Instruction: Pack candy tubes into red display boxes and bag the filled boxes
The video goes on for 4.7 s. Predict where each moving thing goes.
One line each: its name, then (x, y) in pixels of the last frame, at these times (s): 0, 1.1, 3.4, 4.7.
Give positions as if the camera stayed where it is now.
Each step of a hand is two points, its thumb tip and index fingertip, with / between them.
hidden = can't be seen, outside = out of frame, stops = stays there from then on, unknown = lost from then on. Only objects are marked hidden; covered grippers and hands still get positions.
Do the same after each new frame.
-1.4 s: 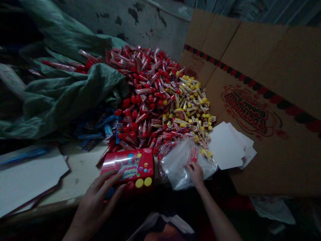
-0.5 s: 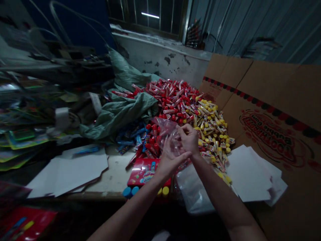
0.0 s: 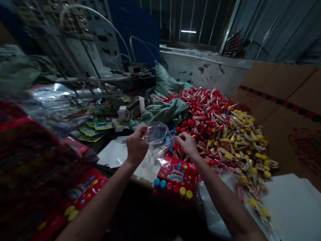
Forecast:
filled red candy display box: (176, 179) (176, 179) (169, 190) (174, 191)
clear plastic bag: (159, 144) (151, 151) (171, 158) (173, 161)
left hand: (150, 129)/(150, 131) (136, 157)/(137, 152) (160, 169)/(160, 171) (159, 172)/(161, 170)
right hand: (175, 135)/(178, 139) (164, 148)/(162, 149) (186, 172)/(178, 176) (191, 172)/(186, 168)

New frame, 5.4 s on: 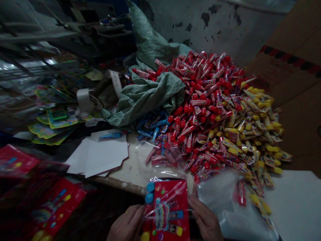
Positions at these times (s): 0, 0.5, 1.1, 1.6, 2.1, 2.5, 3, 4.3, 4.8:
filled red candy display box: (166, 211) (166, 211) (168, 212) (164, 212) (169, 202) (170, 191) (166, 192) (163, 194) (165, 191)
clear plastic bag: (164, 178) (165, 189) (167, 206) (165, 223) (170, 214) (171, 193) (164, 193) (154, 202) (160, 196)

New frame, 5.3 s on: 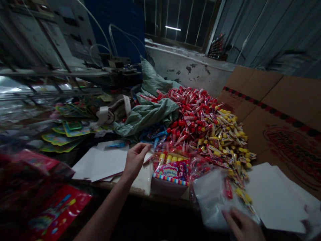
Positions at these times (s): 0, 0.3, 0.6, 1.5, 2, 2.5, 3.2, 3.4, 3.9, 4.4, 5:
filled red candy display box: (171, 175) (171, 175) (172, 177) (171, 174) (172, 177) (174, 175) (173, 176) (173, 175) (172, 177) (170, 179) (164, 216)
clear plastic bag: (171, 170) (170, 172) (172, 175) (171, 174) (174, 176) (177, 175) (176, 176) (175, 176) (173, 177) (170, 177) (163, 214)
left hand: (151, 146)/(151, 147) (151, 146)/(152, 148) (167, 171)/(166, 164) (168, 171)/(166, 174) (169, 180)/(170, 176) (171, 187)/(184, 160) (173, 185)/(184, 160) (173, 187)/(184, 159) (166, 165)/(161, 147) (146, 177)/(145, 186) (149, 198)/(155, 207)
right hand: (226, 199)/(229, 212) (180, 143)/(179, 137) (180, 147)/(179, 148) (171, 183)/(167, 182) (174, 201)/(168, 186) (174, 202)/(167, 198) (198, 186)/(196, 193) (190, 185)/(188, 193) (203, 177)/(199, 177) (176, 164)/(174, 163) (172, 216)/(175, 201)

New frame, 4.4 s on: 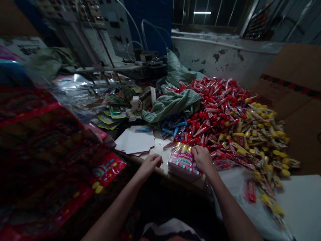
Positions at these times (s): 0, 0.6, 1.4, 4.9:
filled red candy display box: (185, 163) (178, 190) (175, 190) hidden
clear plastic bag: (185, 161) (177, 189) (174, 190) hidden
left hand: (164, 156)/(163, 163) (166, 174)/(170, 182) (164, 195)/(169, 189) unknown
right hand: (192, 151)/(190, 150) (185, 192)/(189, 181) (167, 221)/(165, 210) unknown

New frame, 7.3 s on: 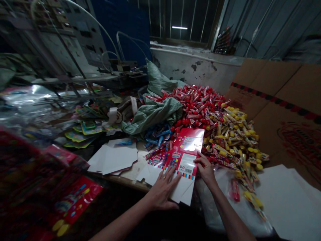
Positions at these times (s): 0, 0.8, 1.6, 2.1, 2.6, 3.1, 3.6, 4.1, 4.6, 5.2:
empty red and white folding box: (177, 165) (177, 153) (167, 147) (173, 138) (169, 159) (170, 182) (172, 177) (174, 184) (175, 187) (172, 187)
left hand: (179, 209)/(181, 174) (183, 168)/(185, 165) (147, 147)/(124, 136) (138, 135)/(136, 133) (138, 141)/(142, 120) (169, 160)/(167, 153) (165, 158)/(159, 157) (161, 157)/(154, 157) (163, 170)/(162, 160) (153, 168)/(156, 163)
right hand: (198, 164)/(194, 162) (190, 179)/(183, 159) (196, 157)/(188, 145) (205, 135)/(201, 135) unknown

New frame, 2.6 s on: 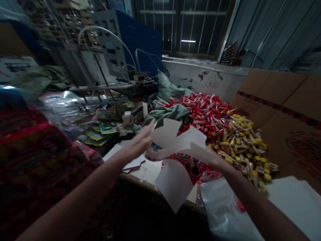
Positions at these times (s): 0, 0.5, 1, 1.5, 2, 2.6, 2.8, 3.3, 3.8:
empty red and white folding box: (177, 157) (175, 182) (178, 177) (179, 184) (180, 187) (177, 187) (173, 182) (169, 184) (168, 185)
left hand: (151, 139)/(155, 122) (175, 161)/(173, 154) (171, 159)/(165, 158) (168, 158)/(162, 158) (169, 170)/(169, 160) (160, 168)/(163, 163) (154, 174)/(159, 165) (156, 178)/(160, 170) (159, 181)/(157, 178)

